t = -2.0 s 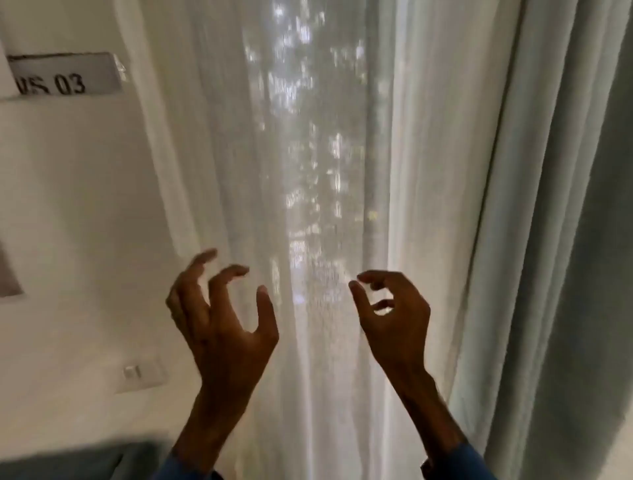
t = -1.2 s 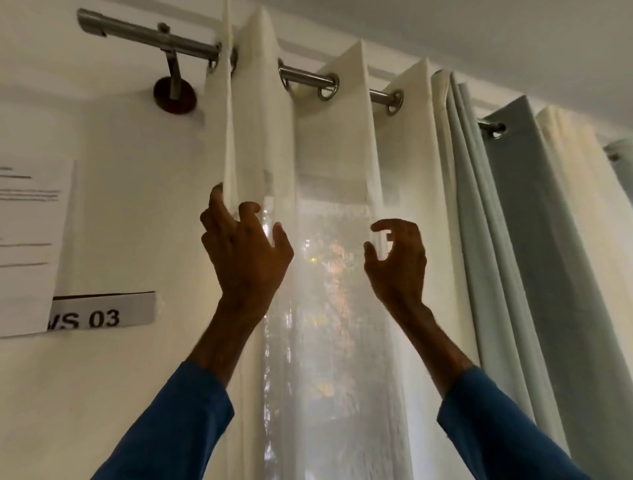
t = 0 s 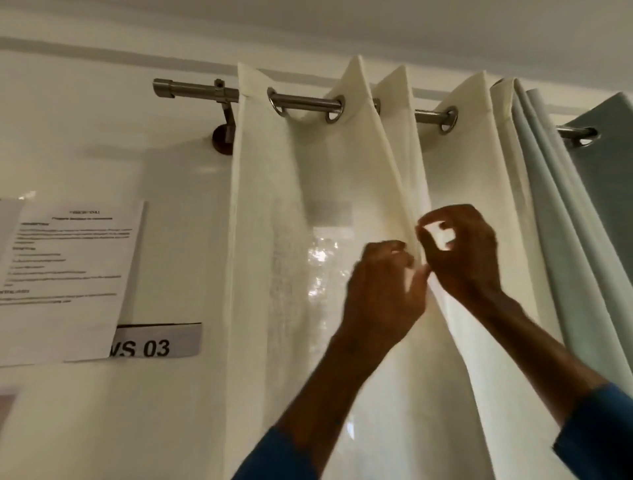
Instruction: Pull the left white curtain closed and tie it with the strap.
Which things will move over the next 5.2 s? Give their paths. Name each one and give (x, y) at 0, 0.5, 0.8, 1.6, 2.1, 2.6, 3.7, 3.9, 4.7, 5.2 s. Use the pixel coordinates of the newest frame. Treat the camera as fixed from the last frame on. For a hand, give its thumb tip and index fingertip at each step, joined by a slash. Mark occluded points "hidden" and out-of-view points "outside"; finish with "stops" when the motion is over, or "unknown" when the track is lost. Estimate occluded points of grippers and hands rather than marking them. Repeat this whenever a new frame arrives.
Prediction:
white sheer curtain: (371, 277) (389, 281) (426, 278) (431, 294) (449, 308) (443, 303) (445, 313) (440, 313) (450, 304) (428, 288)
left hand: (423, 265)/(413, 263) (285, 244)/(266, 224) (376, 230)/(383, 235) (351, 255)/(347, 255) (369, 219)/(391, 251) (367, 262)/(364, 257) (366, 288)/(373, 285) (382, 285)/(387, 286) (387, 278)/(370, 268) (383, 280)/(371, 276)
right hand: (420, 230)/(424, 219) (361, 212)/(376, 227) (377, 222)/(397, 212) (418, 251)/(434, 241) (375, 248)/(376, 268) (500, 256)/(545, 252) (505, 250)/(519, 259) (446, 246)/(450, 271) (517, 250)/(540, 237) (465, 213)/(479, 236)

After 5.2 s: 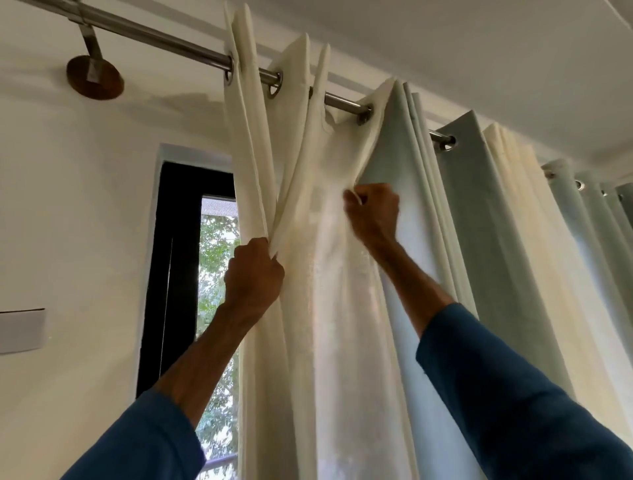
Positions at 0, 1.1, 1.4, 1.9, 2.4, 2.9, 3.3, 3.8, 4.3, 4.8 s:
white sheer curtain: (316, 262) outside outside outside outside outside outside outside outside outside
left hand: (274, 255)/(263, 251) outside outside outside outside outside outside outside outside outside
right hand: (352, 194)/(361, 215) outside outside outside outside outside outside outside outside outside

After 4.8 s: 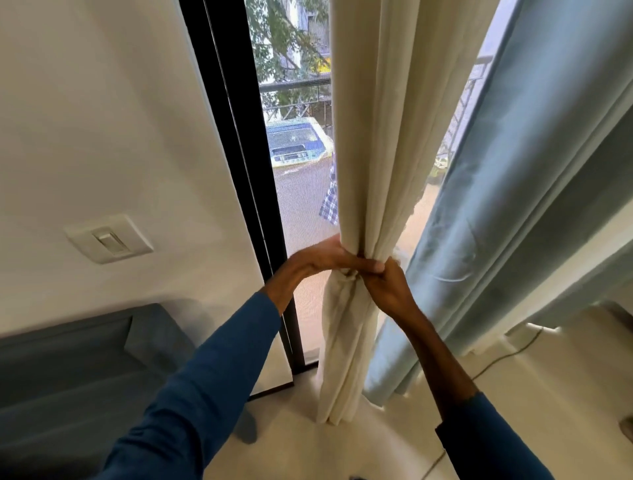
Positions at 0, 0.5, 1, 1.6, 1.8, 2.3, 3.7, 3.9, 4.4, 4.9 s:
white sheer curtain: (374, 203) (368, 205) (367, 201) (365, 204) (363, 203) (365, 210) (365, 213) (372, 215) (380, 219) (368, 225)
white fabric strap: (346, 274) (379, 286) (361, 275) (361, 290) (346, 275) (337, 283) (365, 277) (366, 281) (374, 290) (382, 274)
left hand: (382, 266)/(380, 253) (373, 254)/(378, 244) (375, 232)/(344, 240) (369, 252)/(362, 268) (359, 277)/(353, 276) (325, 253)/(332, 243) (355, 267)/(355, 275) (360, 273)/(361, 272) (371, 283)/(371, 270) (359, 273)/(352, 271)
right hand: (358, 263)/(353, 255) (370, 276)/(369, 268) (348, 288)/(357, 303) (347, 310)/(368, 325) (364, 281)/(374, 279) (351, 263)/(350, 267) (383, 302)/(383, 291) (369, 299)/(368, 288) (385, 281)/(381, 281) (405, 271)/(407, 263)

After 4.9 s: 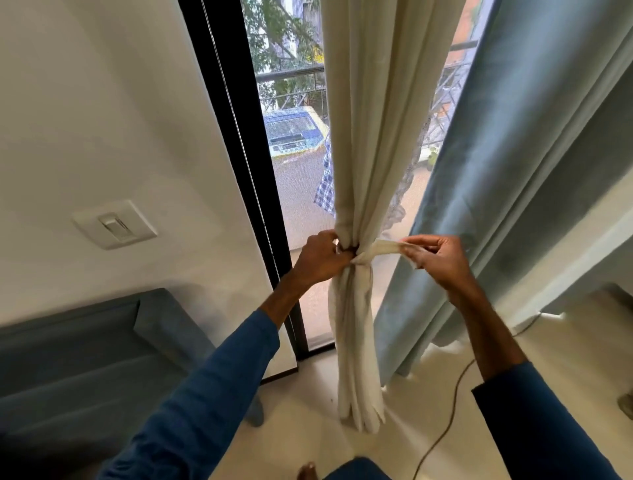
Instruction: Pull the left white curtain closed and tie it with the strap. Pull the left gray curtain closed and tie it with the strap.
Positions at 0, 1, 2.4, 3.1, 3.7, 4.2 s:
white fabric strap: (378, 249) (352, 248) (358, 249) (362, 243) (346, 241) (346, 241)
left hand: (357, 251)/(350, 250) (355, 260)/(360, 258) (353, 239)/(347, 250) (358, 243)/(348, 247) (458, 197)/(452, 201) outside/(613, 11)
right hand: (401, 248)/(402, 240) (359, 245)/(361, 247) (379, 252)/(374, 239) (386, 239)/(388, 229) (489, 200)/(485, 190) outside

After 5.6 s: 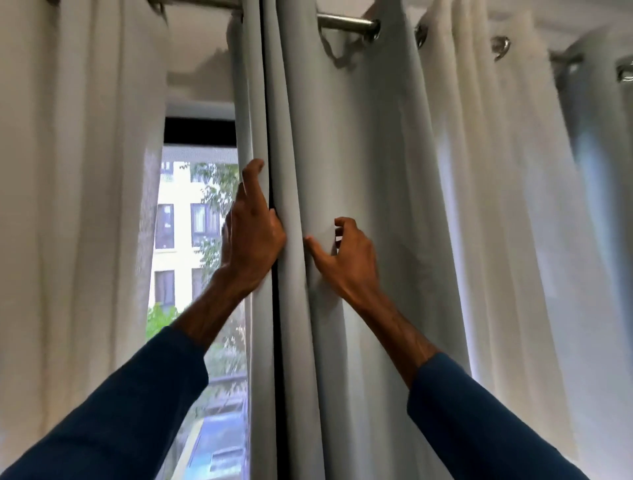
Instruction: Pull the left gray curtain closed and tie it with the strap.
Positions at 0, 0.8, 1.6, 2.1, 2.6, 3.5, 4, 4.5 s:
gray curtain: (346, 247) (310, 189) (323, 199) (317, 195) (319, 198) (311, 210) (311, 220) (322, 337)
left hand: (268, 212)/(258, 161) (200, 139)/(185, 85) (234, 121)/(217, 125) (235, 136)/(224, 116) (257, 124)/(251, 131) (288, 165)/(277, 153) (295, 196)/(282, 167) (309, 360)/(306, 331)
right hand: (308, 238)/(337, 220) (288, 115)/(292, 132) (226, 157)/(226, 173) (335, 127)/(339, 124) (263, 141)/(265, 134) (322, 162)/(317, 170) (318, 205)/(320, 217) (314, 373)/(305, 367)

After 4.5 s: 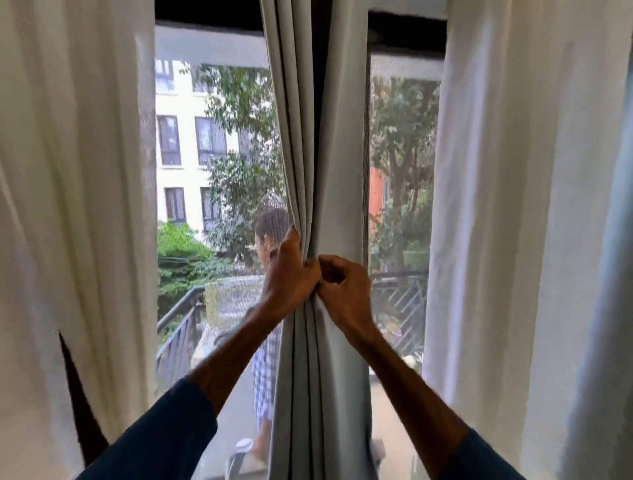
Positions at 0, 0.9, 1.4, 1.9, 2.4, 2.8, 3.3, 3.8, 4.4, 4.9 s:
gray curtain: (324, 247) (327, 369) (319, 388) (322, 399) (321, 413) (325, 414) (326, 417) (307, 418) (329, 422) (312, 409)
gray fabric strap: hidden (370, 452) (358, 454) outside outside outside outside hidden hidden outside
left hand: (310, 260)/(309, 235) (346, 437)/(329, 451) (325, 460)/(303, 464) (327, 476)/(320, 464) outside/(322, 469) outside/(322, 469) outside outside outside/(323, 476) outside
right hand: (314, 272)/(306, 265) outside/(323, 469) (360, 467)/(348, 451) outside/(351, 472) outside outside outside (328, 456)/(321, 448) (343, 459)/(334, 460) outside

